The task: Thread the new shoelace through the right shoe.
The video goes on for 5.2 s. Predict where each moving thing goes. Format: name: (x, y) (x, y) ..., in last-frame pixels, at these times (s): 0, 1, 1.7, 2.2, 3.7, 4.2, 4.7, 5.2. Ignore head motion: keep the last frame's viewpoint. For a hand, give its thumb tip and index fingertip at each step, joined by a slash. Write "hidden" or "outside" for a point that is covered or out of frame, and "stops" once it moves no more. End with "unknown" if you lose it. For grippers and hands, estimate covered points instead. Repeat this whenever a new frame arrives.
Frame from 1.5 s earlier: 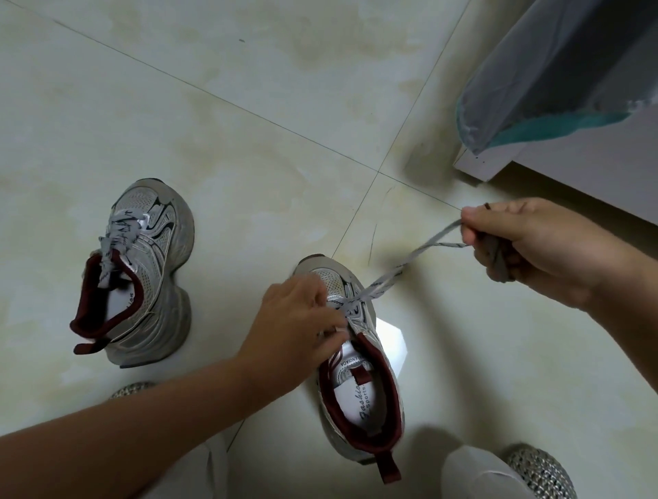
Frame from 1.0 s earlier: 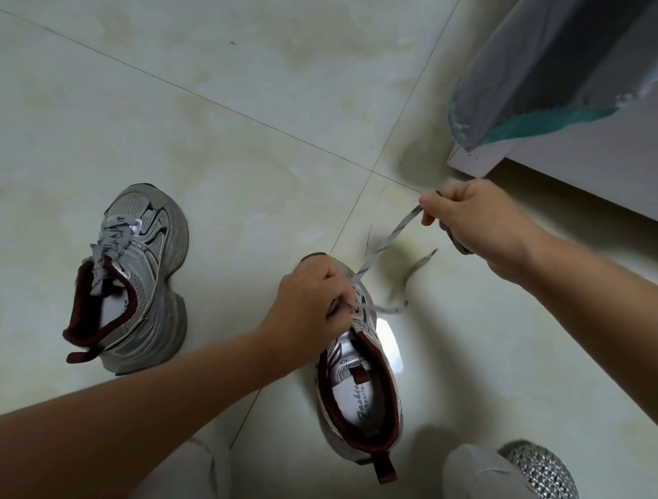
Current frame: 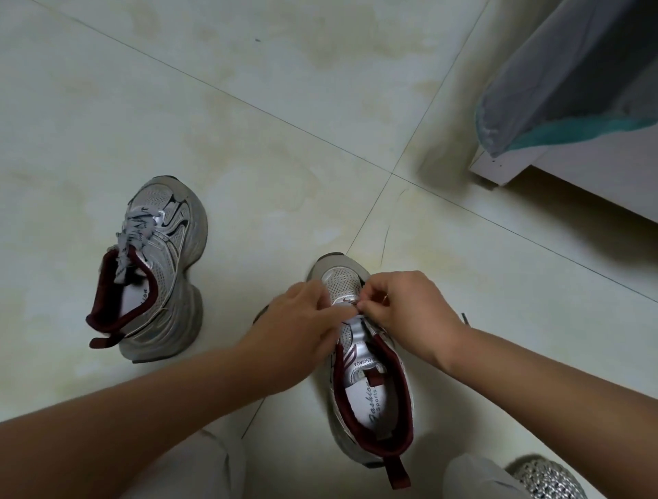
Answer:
grey shoelace: (352, 306) (344, 318) (359, 323) (375, 312) (368, 304) (370, 303) (384, 302) (384, 298)
grey sneaker with red lining: (360, 360) (360, 369) (368, 358) (368, 358) (368, 358) (368, 358) (378, 358) (376, 357)
left hand: (338, 327)/(356, 312) (351, 350)/(350, 339) (355, 320)/(367, 316) (383, 299)/(381, 321) (365, 244)/(364, 268) (356, 239)/(371, 252) (380, 316)/(379, 316) (386, 308)/(387, 304)
right hand: (359, 299)/(355, 306) (351, 317)/(350, 323) (358, 321)/(377, 328) (379, 311)/(383, 323) (426, 302)/(431, 318) (427, 334)/(432, 343) (404, 310)/(405, 322) (387, 310)/(407, 327)

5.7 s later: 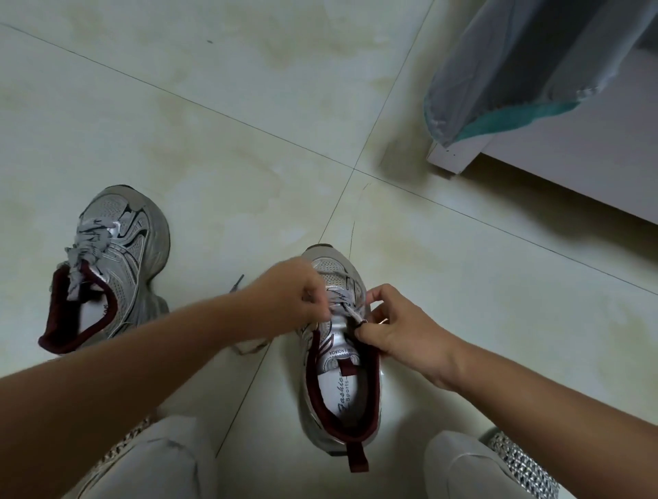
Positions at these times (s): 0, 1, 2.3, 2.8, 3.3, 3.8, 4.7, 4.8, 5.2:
grey shoelace: (341, 302) (320, 314) (335, 297) (328, 293) (327, 291) (339, 303) (357, 311) (360, 316) (340, 302)
grey sneaker with red lining: (339, 348) (331, 356) (331, 350) (326, 353) (326, 349) (333, 348) (338, 350) stops
left hand: (336, 319)/(325, 321) (313, 265)/(309, 278) (294, 279)/(284, 307) (295, 297)/(298, 309) (323, 312)/(313, 318) (326, 320)/(286, 319) (347, 312)/(337, 311) (340, 298)/(341, 307) (211, 252)/(209, 250)
right hand: (351, 332)/(356, 308) (335, 301)/(345, 320) (343, 230)/(342, 252) (325, 329)/(317, 321) (322, 317)/(318, 321) (395, 250)/(408, 253) (376, 220)/(382, 220) (376, 223)/(375, 206) (396, 292)/(373, 284)

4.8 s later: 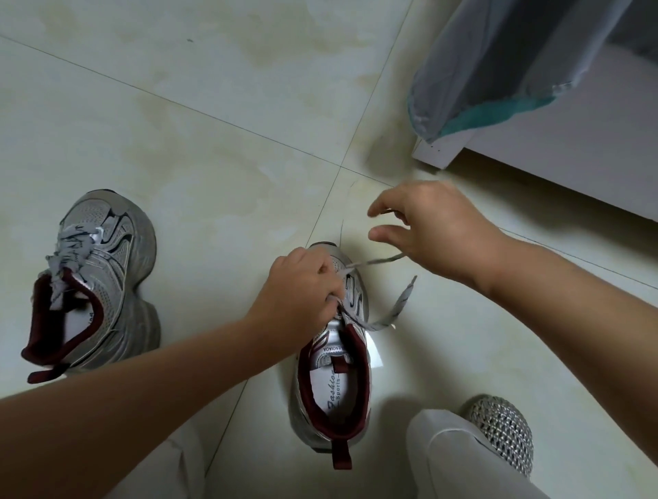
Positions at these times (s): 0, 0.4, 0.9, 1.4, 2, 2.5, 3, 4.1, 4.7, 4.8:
grey shoelace: (352, 314) (331, 301) (343, 301) (342, 303) (338, 303) (341, 305) (308, 314) (304, 313) (308, 309) (311, 307)
grey sneaker with red lining: (333, 348) (331, 345) (340, 359) (338, 359) (336, 353) (333, 351) (323, 352) (313, 353) stops
left hand: (331, 297)/(332, 305) (200, 255)/(198, 254) (369, 310)/(339, 326) (351, 326)/(344, 319) (334, 316)/(342, 321) (337, 318)/(337, 328) (233, 261)/(204, 273) (314, 358)/(306, 344) (314, 332)/(301, 340) (312, 323)/(300, 333)
right hand: (364, 222)/(363, 205) (386, 289)/(364, 282) (361, 313)/(359, 321) (357, 318)/(359, 316) (350, 321)/(356, 315) (337, 334)/(352, 311) (333, 323)/(348, 299) (331, 306)/(329, 309) (327, 289)/(332, 298) (318, 303)/(333, 316)

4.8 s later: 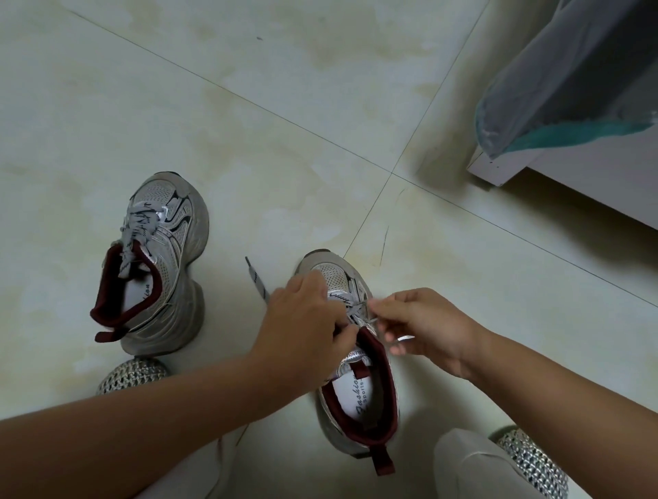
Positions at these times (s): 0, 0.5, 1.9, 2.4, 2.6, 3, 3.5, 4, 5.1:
grey shoelace: (355, 309) (353, 305) (351, 301) (335, 302) (349, 298) (351, 297) (340, 286) (337, 296) (331, 297)
grey sneaker with red lining: (355, 355) (354, 353) (357, 347) (350, 344) (351, 342) (351, 342) (347, 341) (347, 341) (330, 347)
left hand: (356, 324)/(341, 333) (361, 319)/(357, 332) (354, 328)/(356, 339) (366, 275)/(358, 298) (329, 249)/(337, 251) (320, 302)/(318, 304) (319, 265)/(299, 286) (307, 298)/(305, 304) (313, 307)/(302, 319)
right hand: (362, 305)/(377, 320) (364, 295)/(363, 298) (358, 315)/(361, 308) (352, 318)/(345, 316) (391, 260)/(391, 288) (412, 257)/(434, 228) (354, 241)/(364, 256) (342, 271)/(372, 249) (327, 333)/(332, 342)

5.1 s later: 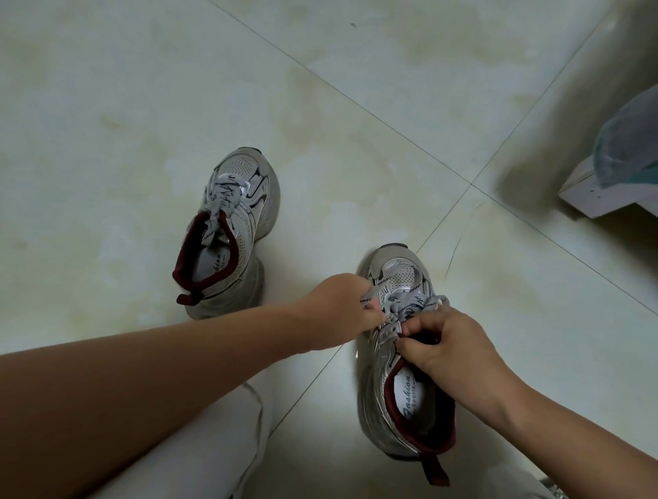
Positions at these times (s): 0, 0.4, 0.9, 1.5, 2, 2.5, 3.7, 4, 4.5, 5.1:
grey shoelace: (403, 303) (408, 297) (404, 304) (396, 300) (433, 314) (424, 314) (423, 318) (422, 324) (421, 327) (419, 318)
grey sneaker with red lining: (396, 355) (401, 353) (407, 356) (405, 356) (410, 351) (416, 353) (415, 355) stops
left hand: (382, 311)/(368, 320) (391, 311)/(374, 316) (407, 338)/(388, 327) (396, 332)/(393, 323) (387, 330)/(382, 325) (402, 327)/(400, 326) (398, 324)/(404, 320) (404, 313)/(389, 328) (409, 319)/(411, 335) (413, 301)/(421, 310)
right hand: (394, 340)/(398, 350) (407, 335)/(387, 342) (415, 317)/(417, 328) (408, 360)/(406, 347) (599, 242)/(648, 258) (423, 342)/(441, 341) (452, 339)/(453, 338) (458, 366)/(460, 363) (445, 344)/(451, 352) (433, 348)/(432, 330)

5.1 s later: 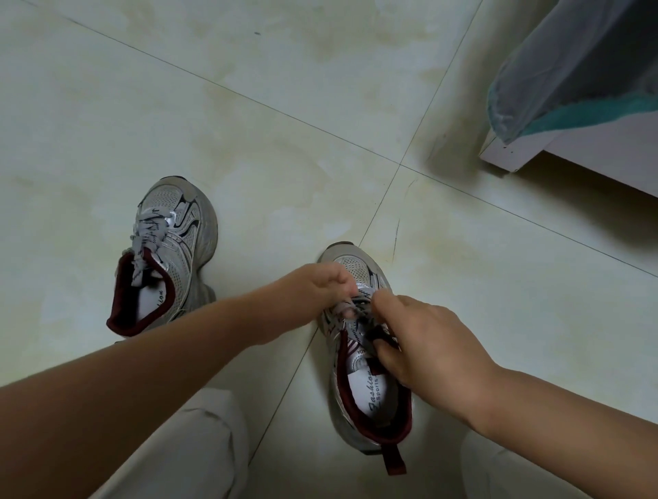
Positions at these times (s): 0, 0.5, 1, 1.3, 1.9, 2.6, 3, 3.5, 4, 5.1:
grey shoelace: (358, 307) (348, 307) (373, 289) (377, 293) (355, 303) (361, 307) (401, 275) (367, 300) (366, 299) (351, 334)
grey sneaker with red lining: (360, 348) (359, 351) (366, 349) (367, 350) (365, 350) (365, 350) (376, 356) (367, 352) (369, 355) (355, 354)
left hand: (351, 291)/(358, 298) (357, 341)/(346, 309) (361, 328)/(362, 319) (377, 303)/(373, 299) (229, 250)/(239, 264) (391, 225)/(399, 258) (382, 324)/(365, 325) (380, 332)/(374, 325) (382, 327)/(375, 321) (336, 281)/(333, 292)
right hand: (376, 332)/(371, 315) (353, 321)/(359, 329) (385, 247)/(392, 247) (393, 232)/(377, 224) (433, 239)/(428, 253) (389, 311)/(392, 316) (386, 323)/(392, 324) (372, 323)/(384, 329) (371, 319)/(395, 319) (367, 339)/(357, 297)

